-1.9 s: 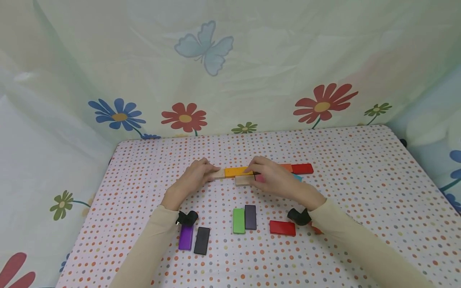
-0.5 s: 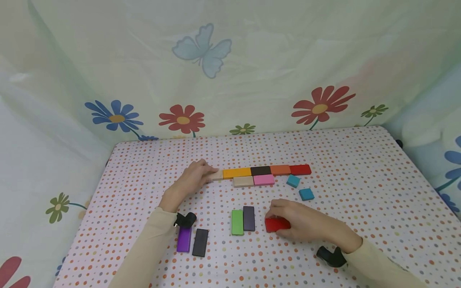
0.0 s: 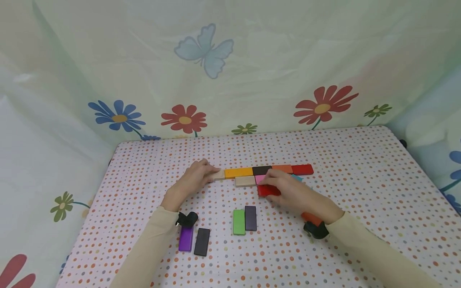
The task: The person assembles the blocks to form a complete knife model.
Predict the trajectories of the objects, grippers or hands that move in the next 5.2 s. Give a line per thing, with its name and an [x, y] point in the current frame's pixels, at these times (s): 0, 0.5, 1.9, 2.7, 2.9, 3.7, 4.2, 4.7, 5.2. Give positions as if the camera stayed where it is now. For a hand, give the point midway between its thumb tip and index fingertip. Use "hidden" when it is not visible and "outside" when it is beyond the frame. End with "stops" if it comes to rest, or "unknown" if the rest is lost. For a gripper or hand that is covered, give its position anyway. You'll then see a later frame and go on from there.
dark purple rectangular block: [251, 218] [251, 218] [251, 218] [251, 221] [251, 222] [260, 233] [262, 228] [250, 194] [246, 191]
right hand: [274, 194] [274, 191] [274, 192] [257, 218] [256, 219] [270, 235] [270, 230] [258, 197] [253, 192]

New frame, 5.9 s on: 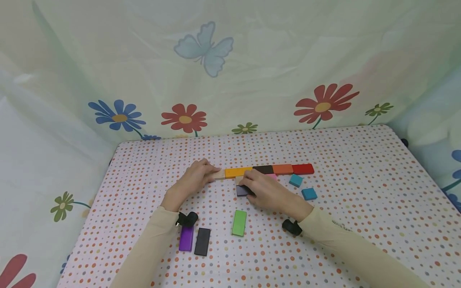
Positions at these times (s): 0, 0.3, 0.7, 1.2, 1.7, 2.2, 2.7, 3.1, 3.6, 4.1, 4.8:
green rectangular block: [239, 222] [239, 222] [239, 222] [239, 222] [239, 222] [239, 225] [239, 227] [242, 226] [248, 200] stops
right hand: [253, 191] [253, 191] [253, 191] [254, 192] [252, 198] [246, 230] [246, 232] [249, 228] [254, 203] stops

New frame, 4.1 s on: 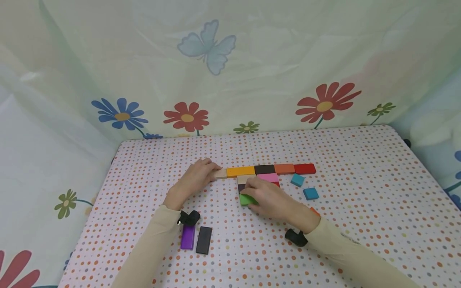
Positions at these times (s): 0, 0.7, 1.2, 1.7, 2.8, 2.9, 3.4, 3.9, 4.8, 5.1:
black rectangular block: [204, 240] [204, 240] [204, 240] [204, 240] [203, 237] [203, 236] [203, 239] [222, 259] [259, 250] [270, 215]
left hand: [229, 174] [229, 173] [229, 173] [233, 172] [264, 192] stops
right hand: [256, 200] [254, 202] [255, 202] [259, 202] [205, 263] [199, 265] [200, 262] [230, 268] [266, 252] [276, 220]

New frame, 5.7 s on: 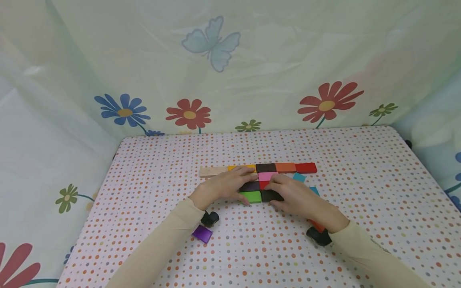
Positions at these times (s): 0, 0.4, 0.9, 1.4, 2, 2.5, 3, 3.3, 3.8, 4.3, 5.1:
bright purple rectangular block: [202, 234] [202, 234] [202, 234] [202, 234] [204, 236] [234, 242] [241, 241] [250, 248] [299, 198] [288, 180] [294, 179]
right hand: [279, 198] [278, 199] [276, 201] [236, 250] [214, 250] [249, 260] [252, 250] [257, 249] [302, 203] [292, 183] [299, 181]

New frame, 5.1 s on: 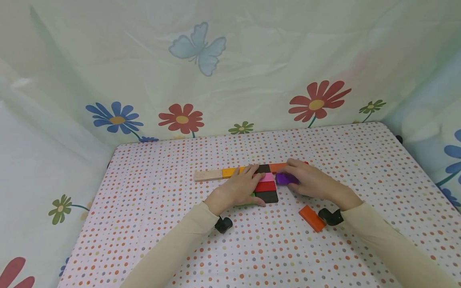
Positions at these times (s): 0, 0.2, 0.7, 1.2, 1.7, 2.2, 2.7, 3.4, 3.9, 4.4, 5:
orange rectangular block: [311, 218] [311, 218] [311, 218] [311, 218] [311, 218] [311, 218] [310, 217] [309, 215] [293, 190] [286, 186] [286, 186]
right hand: [293, 181] [291, 179] [291, 177] [293, 179] [293, 179] [293, 187] [307, 220] [311, 216] [297, 193] [293, 188] [292, 189]

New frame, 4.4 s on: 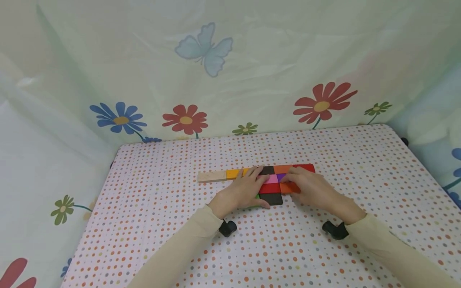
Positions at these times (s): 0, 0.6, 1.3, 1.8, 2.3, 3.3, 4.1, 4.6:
small teal square block: [313, 182] [313, 182] [313, 182] [313, 182] [313, 183] [305, 179] stops
right hand: [297, 190] [297, 191] [297, 191] [309, 181] [318, 186] [312, 182] stops

